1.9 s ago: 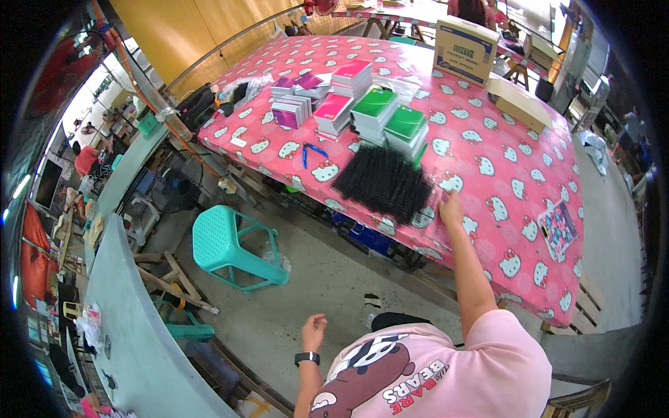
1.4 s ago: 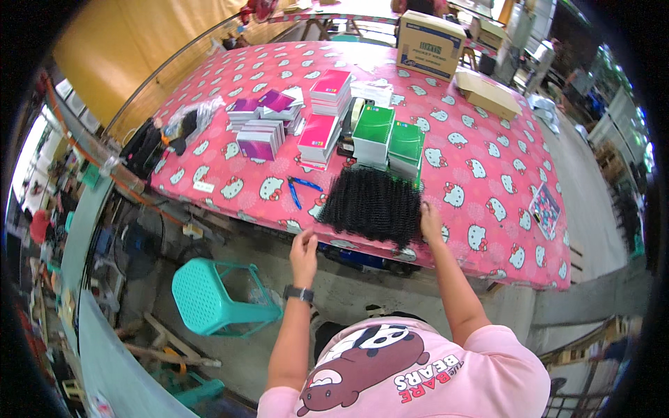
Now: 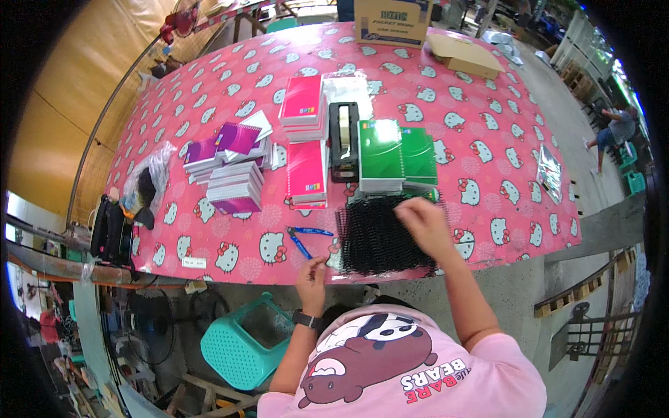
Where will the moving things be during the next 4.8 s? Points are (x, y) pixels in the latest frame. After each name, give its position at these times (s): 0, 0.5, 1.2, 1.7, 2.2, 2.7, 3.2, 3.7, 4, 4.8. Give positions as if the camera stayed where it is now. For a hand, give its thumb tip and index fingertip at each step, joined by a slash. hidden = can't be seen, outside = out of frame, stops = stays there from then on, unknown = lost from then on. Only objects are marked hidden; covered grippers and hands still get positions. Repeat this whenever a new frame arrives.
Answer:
teal plastic stool: (238, 349) (240, 349) (251, 351) (244, 318) (255, 319) (257, 307) (273, 308) stops
left hand: (322, 266)/(321, 258) (270, 316)/(266, 311) (277, 335)/(273, 330) (272, 285)/(267, 274) (298, 326)/(297, 322) (303, 302)/(300, 297) (340, 307)/(342, 298) (242, 249)/(239, 248) (244, 249)/(243, 249) (238, 248)/(230, 244)
right hand: (401, 216)/(402, 212) (302, 278)/(298, 270) (280, 292)/(274, 287) (282, 303)/(277, 297) (324, 312)/(320, 306) (379, 324)/(374, 317) (410, 298)/(406, 291) (477, 221)/(479, 216) (478, 225)/(480, 221) (468, 226)/(470, 224)

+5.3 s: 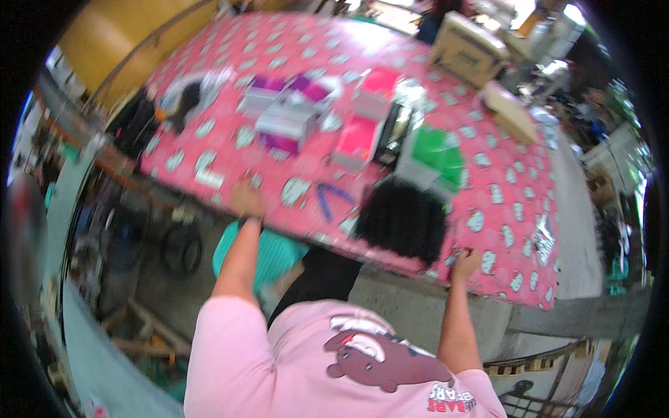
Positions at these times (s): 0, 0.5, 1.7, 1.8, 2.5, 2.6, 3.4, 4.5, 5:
clear plastic bag of colorful scraps: hidden hidden hidden hidden (263, 289) (264, 289) (253, 312) (241, 274) (239, 265)
left hand: (249, 187)/(247, 180) (201, 248)/(197, 245) (255, 290)/(249, 271) (253, 288)/(248, 271) (268, 307)/(265, 306) (268, 303)/(265, 305) (252, 315)/(254, 317) (268, 276)/(251, 265) (206, 190)/(202, 192)
right hand: (467, 249)/(470, 247) (469, 248)/(472, 245) (473, 253)/(476, 243) (473, 253)/(477, 243) (500, 240)/(508, 235) (500, 239)/(509, 234) (506, 231)/(514, 226) (457, 257)/(465, 252) (450, 257)/(457, 252)

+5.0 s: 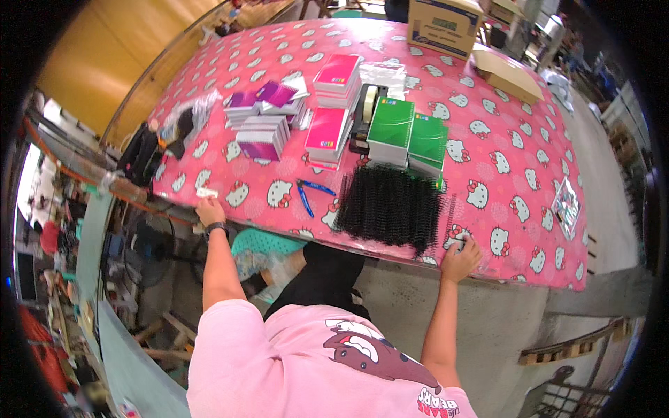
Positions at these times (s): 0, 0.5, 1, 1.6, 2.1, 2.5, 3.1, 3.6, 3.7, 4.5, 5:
left hand: (213, 196)/(211, 198) (237, 193)/(230, 187) (242, 209)/(243, 195) (224, 187)/(225, 171) (222, 183)/(222, 169) (218, 175)/(218, 165) (267, 143)/(270, 131) (265, 140)/(269, 130) (265, 137)/(269, 129) (264, 145)/(265, 137) (256, 145)/(254, 132)
right hand: (458, 244)/(467, 238) (465, 252)/(473, 245) (343, 156)/(346, 150) (295, 187)/(304, 179) (296, 184)/(304, 176) (296, 185)/(304, 177) (293, 184)/(301, 177) (288, 183)/(296, 174) stops

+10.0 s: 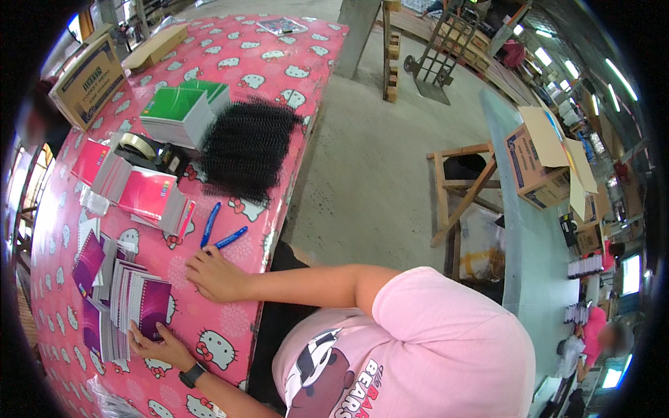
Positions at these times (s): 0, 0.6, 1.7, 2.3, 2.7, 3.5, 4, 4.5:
left hand: (154, 322)/(130, 321) (154, 324)/(130, 321) (155, 325)/(131, 321) (154, 324)/(134, 322) (156, 327)/(137, 326) stops

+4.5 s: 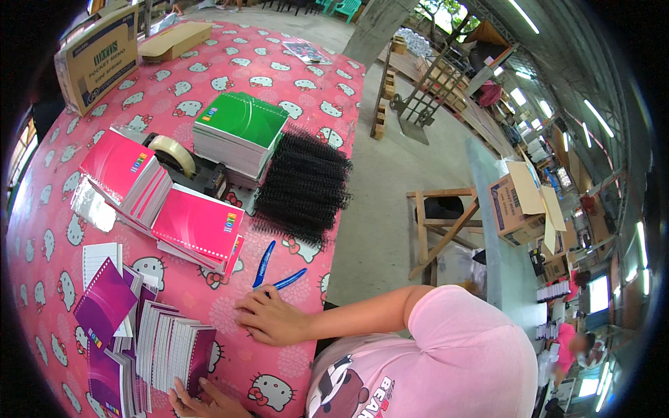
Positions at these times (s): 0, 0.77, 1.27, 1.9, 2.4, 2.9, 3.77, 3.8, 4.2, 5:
left hand: (200, 382)/(174, 381) (193, 376)/(167, 375) (192, 375)/(166, 375) (192, 376)/(167, 374) (191, 376)/(167, 374) (192, 377)/(167, 375) (200, 382)/(176, 382) (201, 382)/(176, 383) (201, 382)/(177, 383) (175, 371)/(154, 369)
right hand: (253, 332)/(242, 320) (248, 330)/(238, 318) (247, 330)/(237, 317) (247, 329)/(237, 317) (248, 330)/(238, 317) (248, 330)/(238, 317) (256, 331)/(241, 318) (256, 331)/(241, 318) (256, 331)/(243, 320) (239, 332)/(229, 322)

